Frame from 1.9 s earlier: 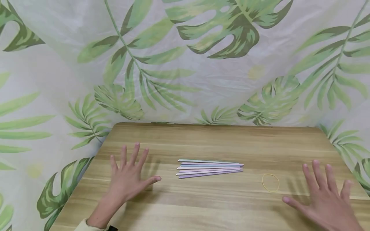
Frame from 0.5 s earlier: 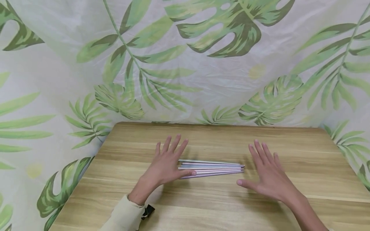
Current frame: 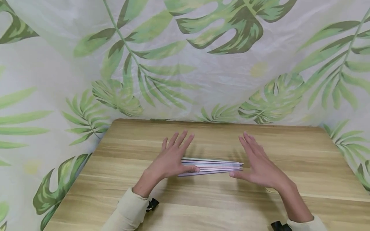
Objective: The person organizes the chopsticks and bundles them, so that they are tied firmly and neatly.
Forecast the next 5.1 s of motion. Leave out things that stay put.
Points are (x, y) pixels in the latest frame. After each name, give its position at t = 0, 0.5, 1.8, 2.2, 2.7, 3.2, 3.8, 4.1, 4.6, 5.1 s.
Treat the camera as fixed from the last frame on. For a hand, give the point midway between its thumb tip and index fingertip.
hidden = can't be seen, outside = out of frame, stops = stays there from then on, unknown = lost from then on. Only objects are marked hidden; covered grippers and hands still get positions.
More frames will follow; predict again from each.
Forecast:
left hand: (189, 151) (189, 155) (187, 162) (185, 167) (184, 171) stops

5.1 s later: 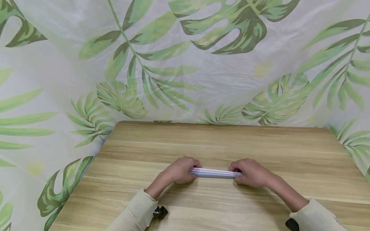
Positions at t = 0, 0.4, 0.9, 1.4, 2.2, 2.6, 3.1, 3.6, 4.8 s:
bunch of pastel chopsticks: (216, 173) (216, 174) (219, 169) (221, 165) (221, 163) (221, 161) (221, 165) (221, 161) (221, 161)
left hand: (191, 173) (189, 176) (192, 171) (193, 167) (199, 164) (199, 164) (200, 168) (196, 162) (199, 163)
right hand: (227, 176) (227, 177) (229, 172) (230, 167) (226, 165) (226, 164) (225, 167) (224, 165) (222, 163)

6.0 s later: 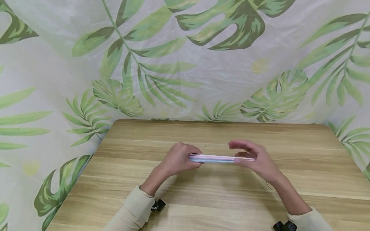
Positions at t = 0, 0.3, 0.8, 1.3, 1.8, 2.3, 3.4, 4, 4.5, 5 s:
right hand: (225, 151) (225, 149) (222, 153) (222, 150) (223, 151) (224, 151) (231, 149) (261, 153) (264, 167) (264, 171)

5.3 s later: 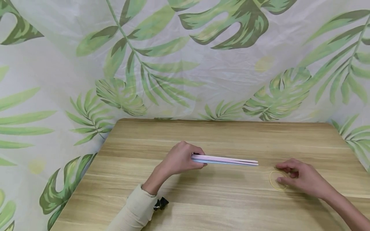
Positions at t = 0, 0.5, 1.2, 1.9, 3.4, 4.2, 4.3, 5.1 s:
bunch of pastel chopsticks: (224, 160) (224, 160) (224, 161) (224, 160) (225, 161) (224, 153) stops
yellow rubber band: (278, 180) (278, 181) (278, 182) (278, 179) (260, 161) (247, 153) (247, 154) (250, 163)
right hand: (268, 172) (270, 173) (270, 175) (268, 168) (250, 151) (243, 156) (242, 158) (240, 163)

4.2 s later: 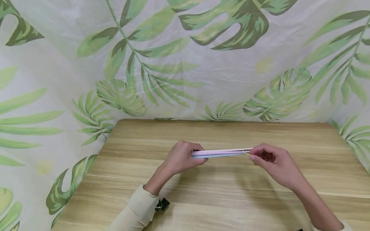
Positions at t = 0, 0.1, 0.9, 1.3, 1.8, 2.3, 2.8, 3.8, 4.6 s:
bunch of pastel chopsticks: (224, 153) (224, 153) (224, 153) (224, 152) (224, 153) (222, 145) (224, 146) (231, 157) (233, 158)
yellow rubber band: (246, 153) (246, 154) (249, 162) (247, 163) (246, 168) (250, 161) (247, 164) (260, 161) (253, 165)
right hand: (243, 157) (242, 158) (240, 163) (237, 169) (231, 172) (239, 157) (236, 160) (243, 157) (243, 164)

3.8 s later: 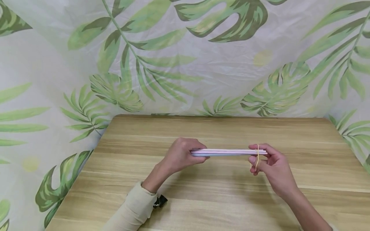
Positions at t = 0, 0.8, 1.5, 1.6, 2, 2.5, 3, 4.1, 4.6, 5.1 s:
bunch of pastel chopsticks: (228, 153) (230, 154) (226, 147) (225, 146) (223, 144) (222, 140) (224, 139) (227, 153) stops
yellow rubber band: (257, 157) (250, 161) (245, 158) (244, 157) (242, 158) (248, 155) (252, 151) (257, 158) (249, 156) (249, 154)
left hand: (199, 154) (198, 156) (197, 152) (196, 152) (195, 152) (194, 150) (193, 147) (194, 153) stops
right hand: (241, 153) (241, 160) (234, 166) (234, 168) (232, 173) (239, 156) (246, 147) (245, 154) (242, 157) (244, 154)

